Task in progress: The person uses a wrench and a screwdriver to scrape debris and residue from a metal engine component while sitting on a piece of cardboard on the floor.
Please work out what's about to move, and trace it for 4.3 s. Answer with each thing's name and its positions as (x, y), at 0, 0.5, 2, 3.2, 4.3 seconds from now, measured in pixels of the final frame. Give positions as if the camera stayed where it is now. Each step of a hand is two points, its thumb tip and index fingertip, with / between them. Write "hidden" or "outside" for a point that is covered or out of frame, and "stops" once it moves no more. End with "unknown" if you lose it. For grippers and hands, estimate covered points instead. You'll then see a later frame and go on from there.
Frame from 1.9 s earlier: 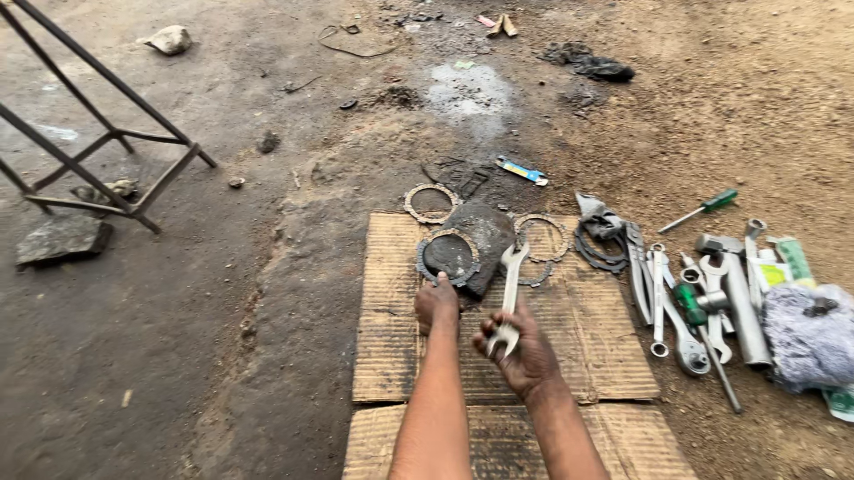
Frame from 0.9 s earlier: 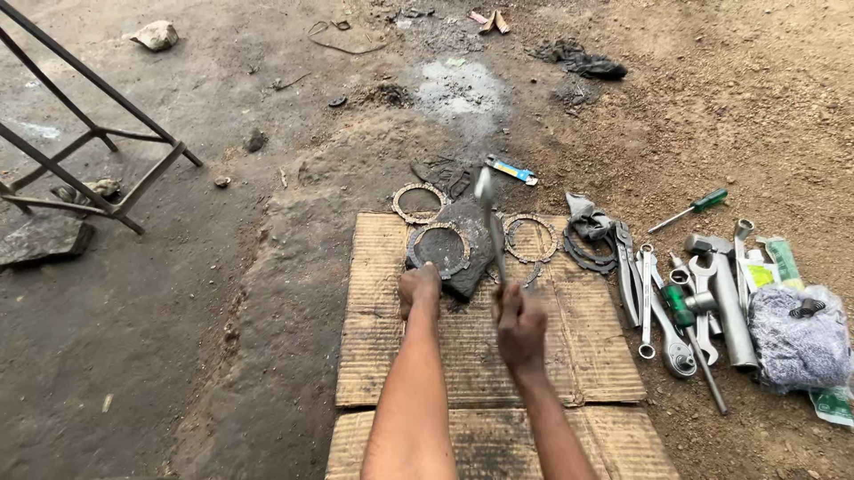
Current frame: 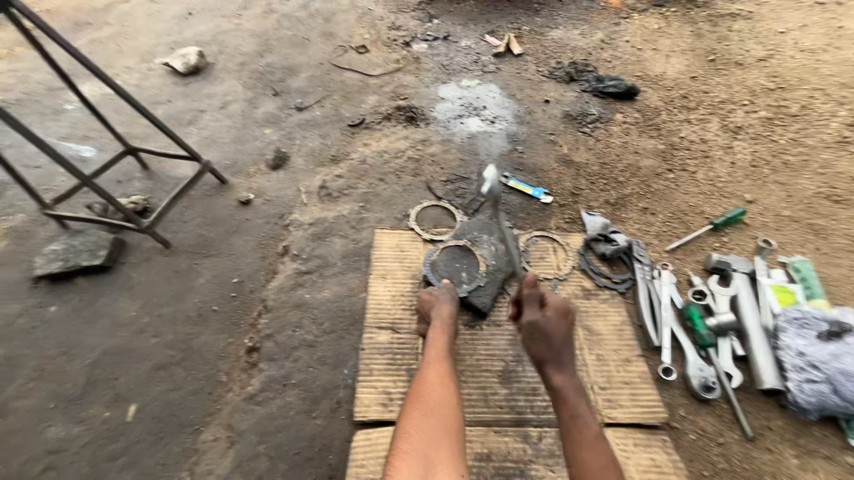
large silver open-end wrench: (508, 240) (514, 242) (493, 281) (512, 218) (533, 215)
right hand: (532, 281)/(516, 315) (531, 283)/(513, 316) (511, 309)/(497, 348) (522, 267)/(511, 288) (530, 270)/(508, 283)

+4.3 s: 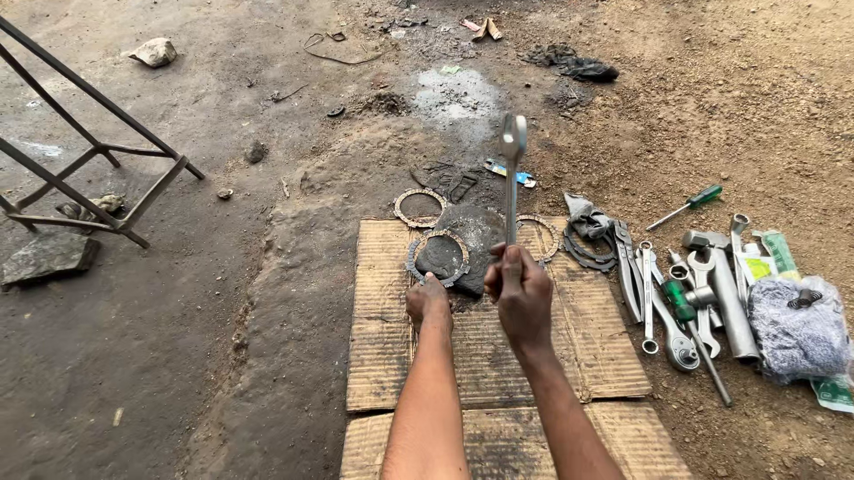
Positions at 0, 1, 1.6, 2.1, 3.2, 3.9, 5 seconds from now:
large silver open-end wrench: (511, 207) (492, 221) (526, 220) (531, 212) (518, 227) (478, 299) (484, 288)
left hand: (429, 274)/(425, 287) (429, 273)/(424, 289) (428, 280)/(435, 299) (428, 280)/(433, 297) (433, 277)/(439, 302) (429, 278)/(438, 299) (441, 279)/(446, 294)
right hand: (510, 260)/(490, 274) (499, 267)/(483, 289) (519, 267)/(499, 279) (517, 263)/(499, 270) (516, 274)/(498, 282) (482, 324)/(477, 345) (490, 313)/(480, 345)

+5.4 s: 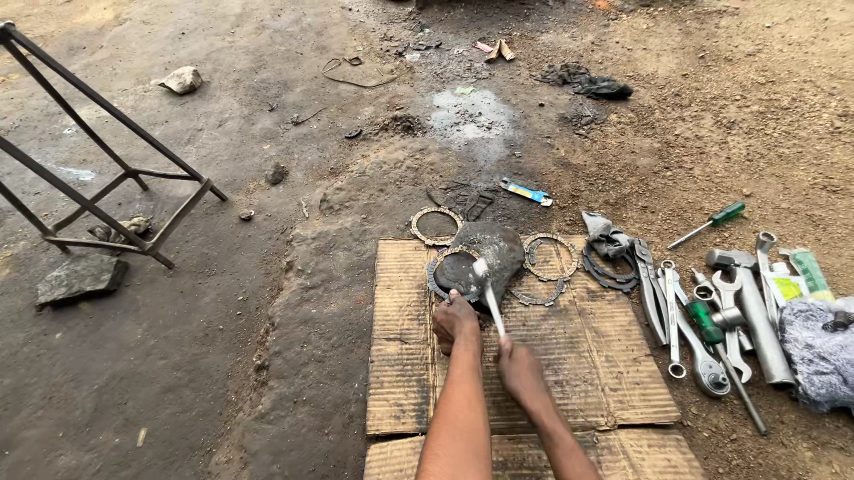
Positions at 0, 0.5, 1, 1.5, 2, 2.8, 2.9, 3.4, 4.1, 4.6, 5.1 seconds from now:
large silver open-end wrench: (494, 308) (497, 289) (510, 273) (509, 264) (515, 254) (524, 263) (543, 230) (531, 222) (496, 289) (516, 279) (519, 269)
left hand: (455, 293)/(465, 313) (455, 288)/(463, 309) (447, 289)/(457, 305) (453, 289)/(468, 311) (452, 291)/(467, 308) (451, 291)/(461, 302) (451, 288)/(451, 300) (447, 289)/(457, 310) (447, 290)/(466, 306) stops
right hand: (509, 320)/(503, 351) (503, 318)/(490, 328) (506, 317)/(494, 338) (511, 307)/(499, 328) (515, 302)/(502, 318) (532, 302)/(514, 328) (545, 280)/(522, 300) (536, 276)/(511, 299) (498, 319)/(494, 344) (511, 314)/(503, 337) (513, 305)/(503, 329)

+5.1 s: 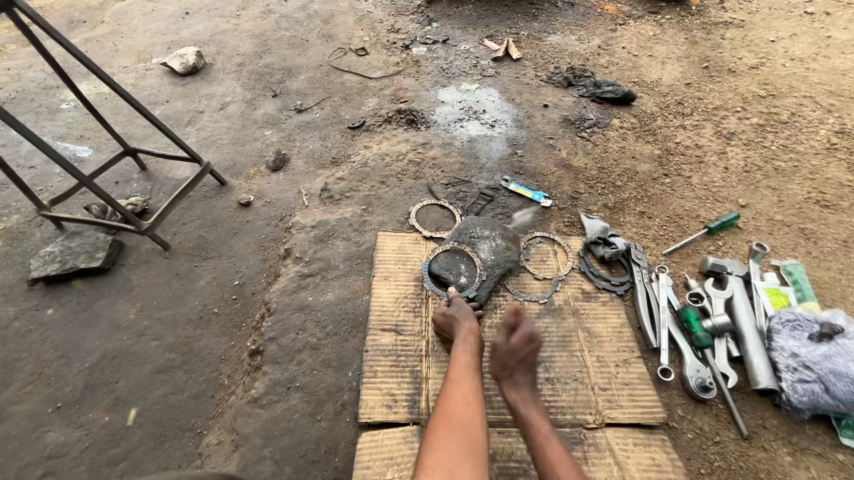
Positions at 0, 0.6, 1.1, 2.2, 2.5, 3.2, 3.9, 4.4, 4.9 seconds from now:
large silver open-end wrench: (516, 269) (497, 312) (487, 304) (482, 309) (563, 235) (500, 304) (536, 230) (524, 258) (503, 308)
right hand: (509, 305)/(498, 328) (493, 328)/(492, 358) (491, 328)/(489, 362) (491, 335)/(487, 364) (545, 283)/(519, 303) (506, 323)/(498, 364) (537, 277)/(510, 305) (514, 299)/(499, 329) (500, 336)/(491, 364)

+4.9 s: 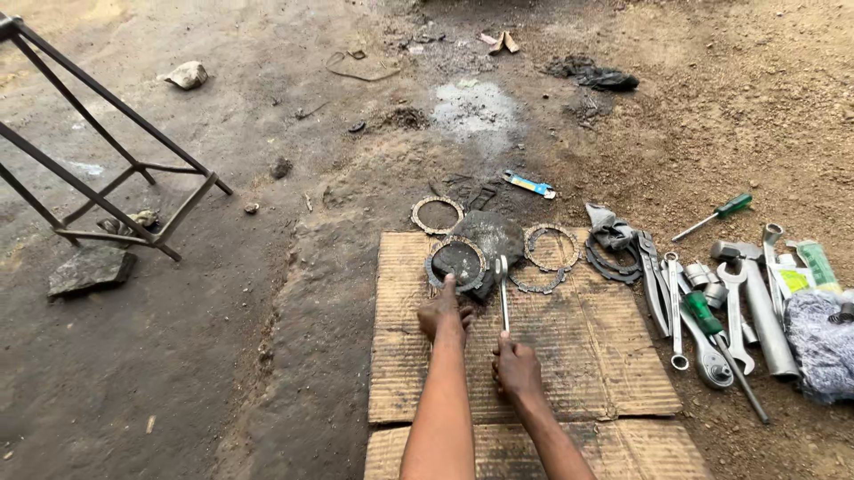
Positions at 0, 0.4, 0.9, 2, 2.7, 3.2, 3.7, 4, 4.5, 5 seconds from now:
large silver open-end wrench: (504, 304) (495, 299) (503, 277) (503, 238) (492, 273) (488, 292) (484, 283) (505, 267) (482, 291) (494, 286)
left hand: (449, 280)/(453, 303) (443, 291)/(439, 299) (448, 290)/(434, 310) (453, 282)/(447, 303) (450, 289)/(456, 307) (448, 289)/(451, 310) (447, 284)/(452, 303) (448, 280)/(443, 302) (447, 284)/(455, 302) (450, 276)/(429, 293)
right hand: (502, 333)/(495, 360) (501, 330)/(490, 350) (505, 301)/(493, 327) (522, 279)/(503, 309) (512, 297)/(498, 321) (501, 309)/(489, 323) (493, 305)/(501, 330) (509, 299)/(497, 320) (500, 315)/(494, 328) (504, 317)/(498, 324)

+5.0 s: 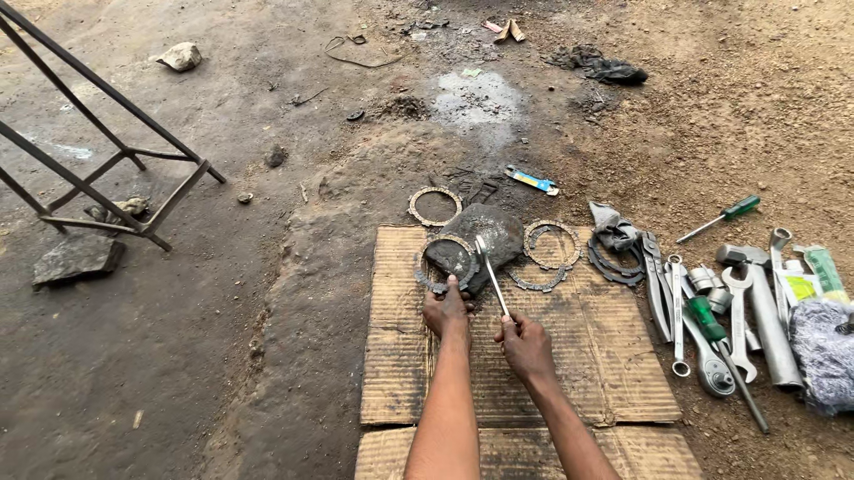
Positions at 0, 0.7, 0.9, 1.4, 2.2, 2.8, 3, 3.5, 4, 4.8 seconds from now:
large silver open-end wrench: (496, 285) (495, 276) (494, 278) (496, 263) (489, 279) (519, 268) (495, 249) (493, 277) (491, 280) (476, 270)
left hand: (451, 274)/(429, 290) (451, 282)/(460, 301) (451, 283)/(457, 303) (452, 284)/(458, 304) (450, 283)/(459, 300) (446, 283)/(450, 297) (445, 282)/(442, 293) (447, 286)/(454, 303) (444, 285)/(448, 302) (445, 282)/(441, 298)
right hand: (506, 317)/(500, 325) (509, 311)/(502, 307) (507, 311)/(502, 308) (506, 294)/(502, 325) (499, 297)/(494, 332) (521, 299)/(506, 332) (503, 286)/(499, 325) (507, 303)/(499, 338) (503, 303)/(502, 342) (487, 299)/(491, 335)

